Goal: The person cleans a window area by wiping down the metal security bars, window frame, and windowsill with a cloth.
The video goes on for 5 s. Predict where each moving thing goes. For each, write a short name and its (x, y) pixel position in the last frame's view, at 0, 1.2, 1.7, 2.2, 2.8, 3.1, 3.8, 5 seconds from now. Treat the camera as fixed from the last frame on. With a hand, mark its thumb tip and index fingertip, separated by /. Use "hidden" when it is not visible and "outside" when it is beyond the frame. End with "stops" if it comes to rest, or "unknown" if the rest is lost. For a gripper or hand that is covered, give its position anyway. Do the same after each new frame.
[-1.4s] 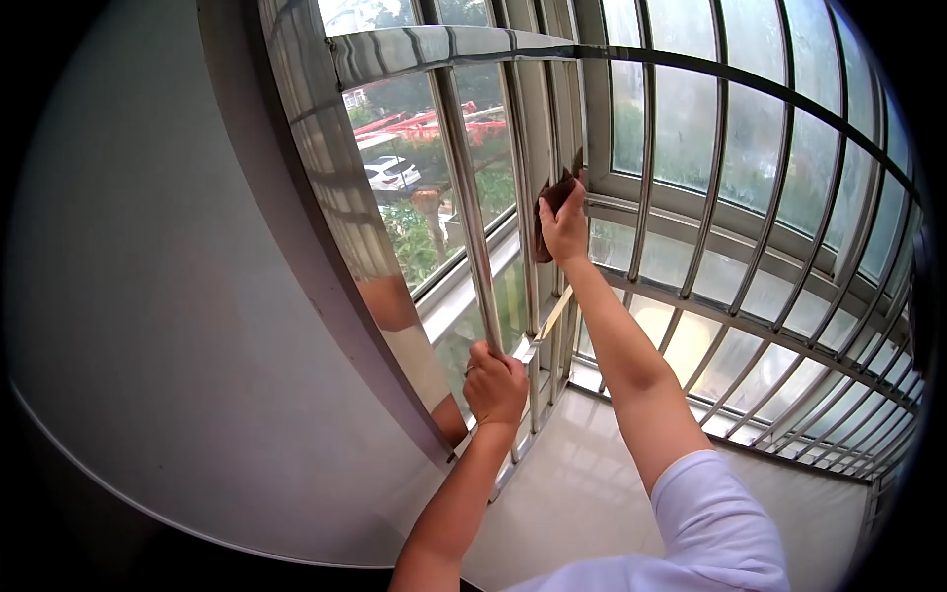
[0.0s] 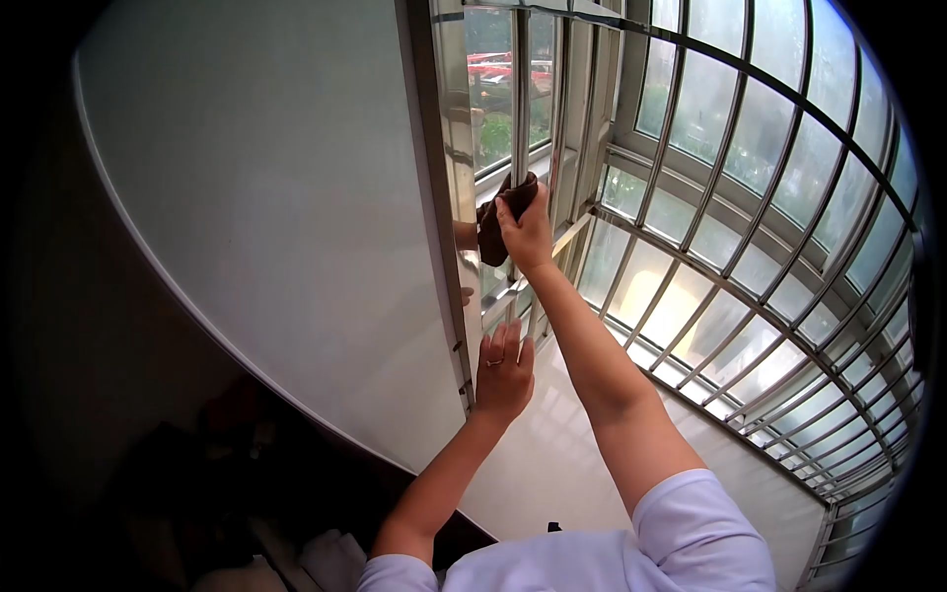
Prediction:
dark brown cleaning cloth: (503, 216) (506, 273) (535, 311) (565, 226) (626, 225) (617, 214) (562, 244) (536, 272)
left hand: (523, 363)/(526, 337) (490, 337)/(488, 325) (493, 332)/(493, 328) (495, 331)/(496, 331) (497, 329)/(496, 329) (493, 336)/(491, 335) (490, 328)/(492, 330) (490, 327)/(494, 328)
right hand: (498, 201)/(526, 186) (492, 304)/(485, 289) (532, 317)/(529, 296) (570, 246)/(556, 229) (630, 235)/(634, 212) (613, 224)/(608, 206) (546, 249)/(565, 239) (527, 272)/(544, 257)

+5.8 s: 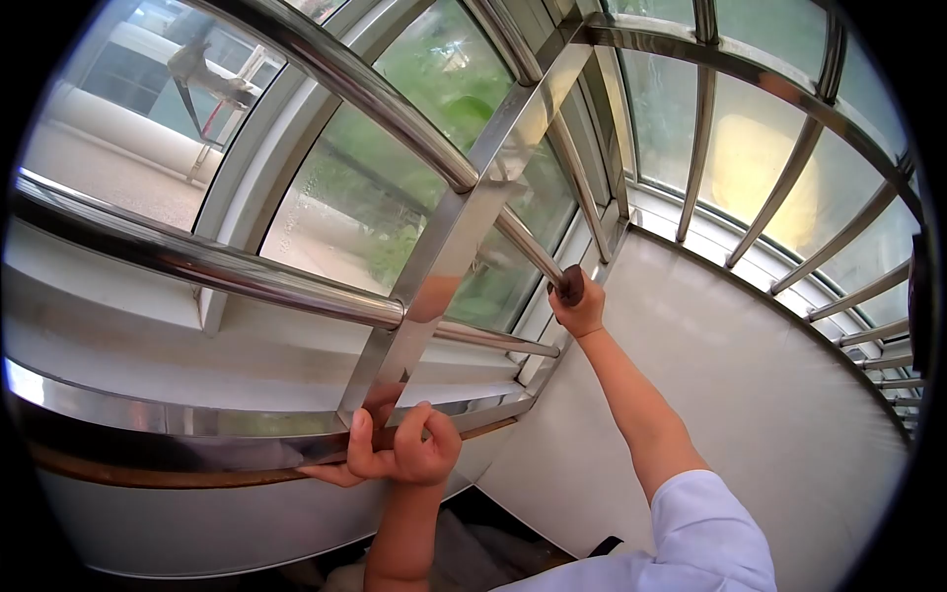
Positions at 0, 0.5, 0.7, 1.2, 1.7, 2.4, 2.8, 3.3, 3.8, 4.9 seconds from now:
dark brown cleaning cloth: (571, 284) (578, 341) (458, 320) (465, 311) (532, 339) (553, 350) (521, 406) (406, 364) (506, 367) (606, 320)
left hand: (406, 403)/(414, 403) (408, 409)/(415, 411) (409, 407)/(417, 409) (413, 404)/(422, 405) (412, 407)/(420, 407) (414, 410)/(423, 405) (424, 430)/(417, 405) (424, 422)/(415, 402) (424, 419)/(420, 403) (418, 426)/(414, 415)
right hand: (552, 290)/(564, 284) (566, 348)/(598, 299) (431, 358)/(456, 280) (440, 333)/(457, 322) (514, 350)/(526, 341) (544, 353)/(547, 338) (526, 382)/(530, 365) (379, 365)/(369, 345) (507, 371)/(504, 356) (595, 346)/(592, 329)

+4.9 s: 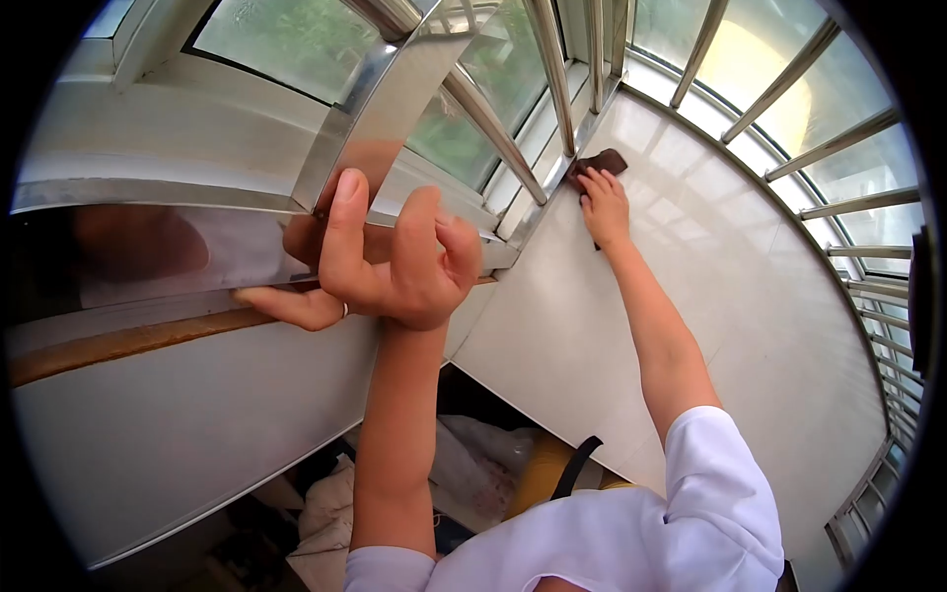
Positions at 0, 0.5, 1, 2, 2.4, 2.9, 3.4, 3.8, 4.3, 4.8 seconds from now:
dark brown cleaning cloth: (598, 170) (573, 276) (735, 530) (650, 158) (816, 269) (748, 522) (755, 247) (735, 225) (784, 232) (834, 408)
left hand: (425, 206)/(416, 197) (428, 207)/(430, 198) (497, 274)/(502, 250) (640, 277)/(623, 249) stops
right hand: (586, 196)/(583, 176) (577, 313)/(564, 293) (748, 525)/(753, 527) (640, 188)/(633, 172) (802, 282)/(811, 267) (771, 511)/(769, 513) (783, 260)/(776, 242) (745, 271)/(754, 246) (775, 248)/(782, 227) (821, 407)/(833, 401)

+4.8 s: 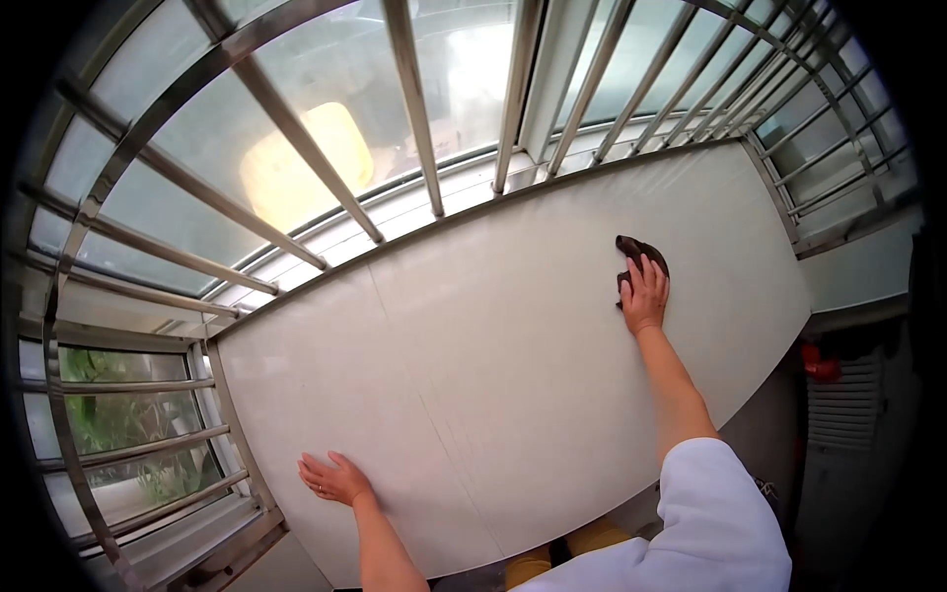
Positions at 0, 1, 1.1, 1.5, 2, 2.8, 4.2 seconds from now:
dark brown cleaning cloth: (639, 263) (652, 263) (652, 266) (783, 352) (796, 401) (858, 355) (809, 327)
left hand: (330, 456)/(303, 456) (567, 329)/(538, 315) (566, 328)/(538, 314) (564, 328)/(536, 315) (729, 396)/(707, 368) (848, 348)/(850, 336) (805, 388)/(767, 334)
right hand: (626, 283)/(631, 260) (628, 292)/(633, 263) (645, 303)/(641, 276) (774, 362)/(779, 358) (797, 408)/(790, 384) (895, 308)/(878, 299) (831, 265)/(822, 228)

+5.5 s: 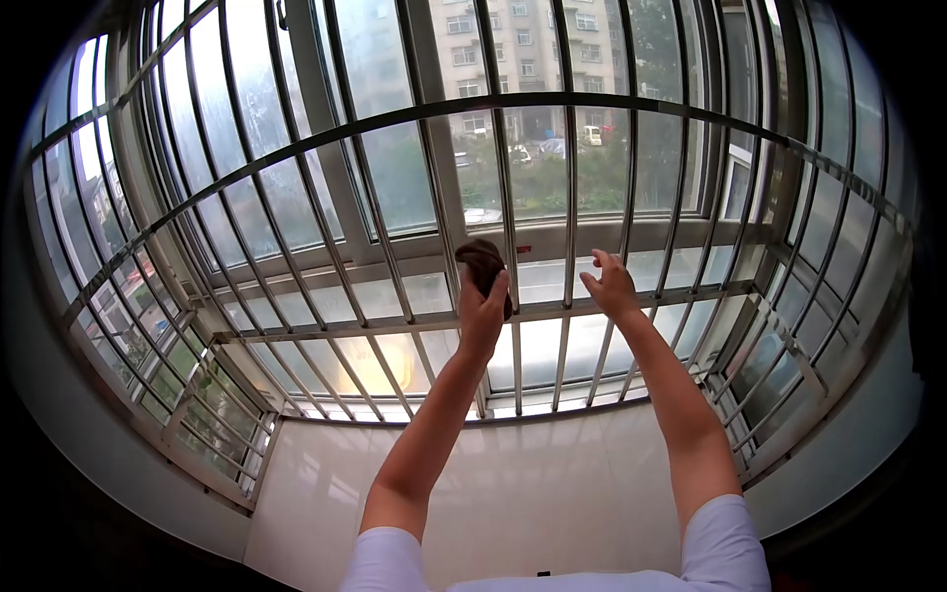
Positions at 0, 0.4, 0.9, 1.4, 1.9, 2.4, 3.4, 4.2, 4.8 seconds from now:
dark brown cleaning cloth: (482, 268) (503, 139) (514, 245) (512, 280) (573, 157) (572, 243) (539, 514) (461, 491) (591, 549)
left hand: (504, 272)/(492, 261) (516, 156)/(507, 141) (520, 258)/(519, 244) (515, 299)/(515, 281) (580, 179)/(574, 162) (576, 262)/(575, 241) (524, 510)/(528, 502) (471, 510)/(476, 497) (598, 560)/(607, 555)
right hand: (582, 274)/(593, 251) (570, 216)/(578, 210) (571, 215)/(579, 212) (573, 220)/(579, 219) (615, 258)/(624, 258) (618, 255)/(628, 253) (627, 237)/(637, 242) (617, 268)/(628, 261) outside

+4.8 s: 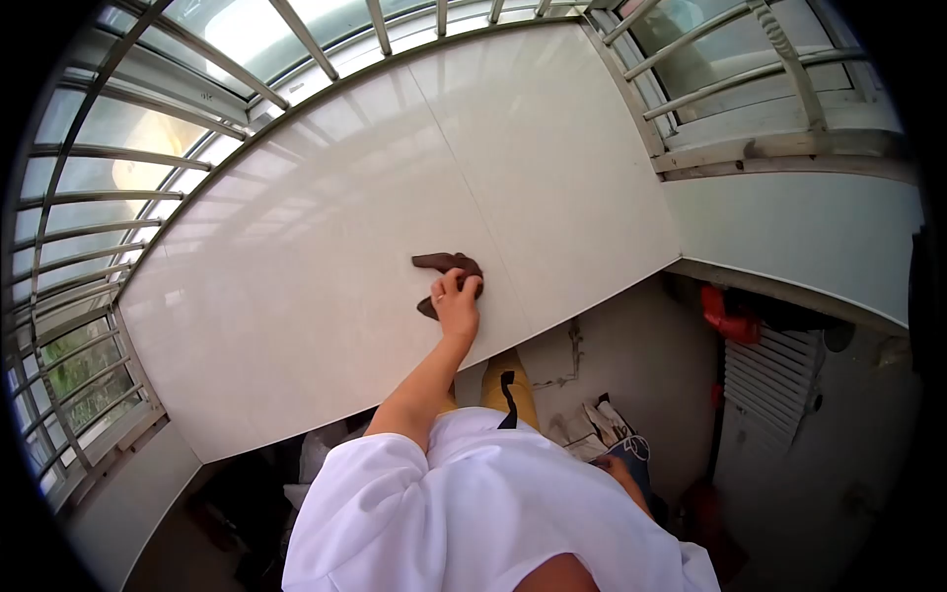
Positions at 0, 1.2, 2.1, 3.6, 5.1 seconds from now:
dark brown cleaning cloth: (451, 277) (712, 292) (769, 324) (567, 357) (468, 459)
left hand: (468, 292)/(478, 283) (726, 267)/(725, 257) (827, 249)/(811, 248) (568, 360)/(573, 277) (394, 479)/(352, 428)
right hand: (593, 467)/(595, 457) (718, 283)/(721, 265) (799, 334)/(787, 272) (634, 366)/(632, 323) (572, 439)/(556, 428)

